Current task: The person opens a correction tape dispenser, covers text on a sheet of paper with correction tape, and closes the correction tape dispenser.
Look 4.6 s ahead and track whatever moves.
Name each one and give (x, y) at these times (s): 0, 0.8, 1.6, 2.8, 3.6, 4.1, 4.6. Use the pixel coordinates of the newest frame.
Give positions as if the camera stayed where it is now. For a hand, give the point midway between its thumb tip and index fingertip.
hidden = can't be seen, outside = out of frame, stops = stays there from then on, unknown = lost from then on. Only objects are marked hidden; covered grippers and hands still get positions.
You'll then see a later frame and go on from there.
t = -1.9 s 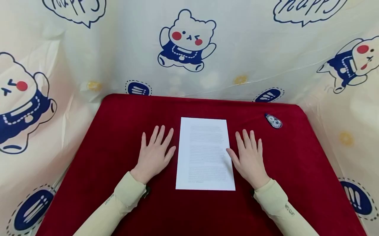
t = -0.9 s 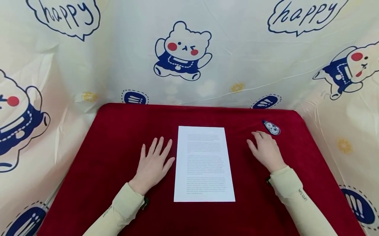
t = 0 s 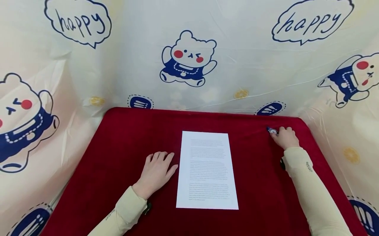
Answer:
blue correction tape dispenser: (274, 132) (273, 133) (257, 135) (238, 145) (218, 149) (214, 154) (213, 154)
left hand: (168, 161) (168, 161) (167, 162) (169, 164) (171, 165) (178, 162) (196, 156)
right hand: (272, 134) (269, 136) (256, 139) (234, 147) (215, 152) (212, 156) (211, 156)

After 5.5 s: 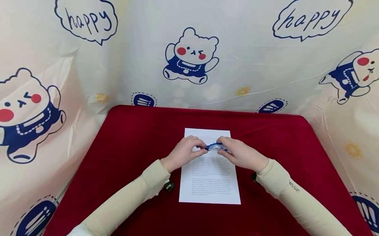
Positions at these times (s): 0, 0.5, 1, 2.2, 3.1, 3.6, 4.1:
blue correction tape dispenser: (216, 147) (215, 147) (213, 138) (200, 133) stops
left hand: (201, 152) (202, 154) (184, 152) (185, 146) stops
right hand: (212, 150) (208, 150) (206, 140) (193, 135) stops

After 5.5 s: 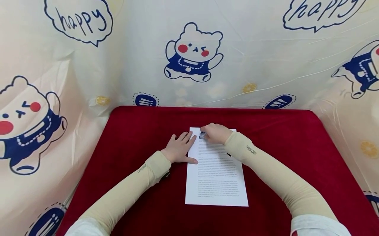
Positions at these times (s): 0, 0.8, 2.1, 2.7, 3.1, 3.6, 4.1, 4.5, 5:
blue correction tape dispenser: (203, 135) (206, 135) (213, 136) (216, 136) (217, 136) (220, 136) (223, 136) (225, 136) (228, 136)
right hand: (197, 135) (201, 136) (208, 136) (211, 137) (213, 137) (216, 137) (218, 137) (220, 137) (223, 137)

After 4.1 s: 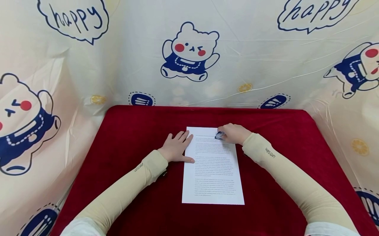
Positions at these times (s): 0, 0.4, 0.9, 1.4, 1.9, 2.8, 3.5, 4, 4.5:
blue correction tape dispenser: (220, 135) (221, 135) (224, 135) (227, 135) (228, 136) (231, 135) (233, 136) (227, 129) (215, 132)
right hand: (215, 136) (217, 136) (219, 136) (222, 137) (223, 136) (227, 137) (228, 138) (219, 133) (207, 135)

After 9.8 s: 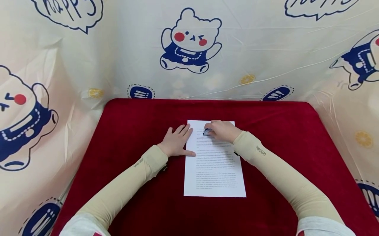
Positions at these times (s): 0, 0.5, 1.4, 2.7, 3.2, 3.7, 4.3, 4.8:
blue correction tape dispenser: (207, 132) (210, 132) (214, 132) (220, 132) (223, 132) (226, 132) (229, 132) (232, 133)
right hand: (201, 133) (204, 133) (209, 134) (214, 134) (217, 134) (220, 134) (223, 134) (225, 134)

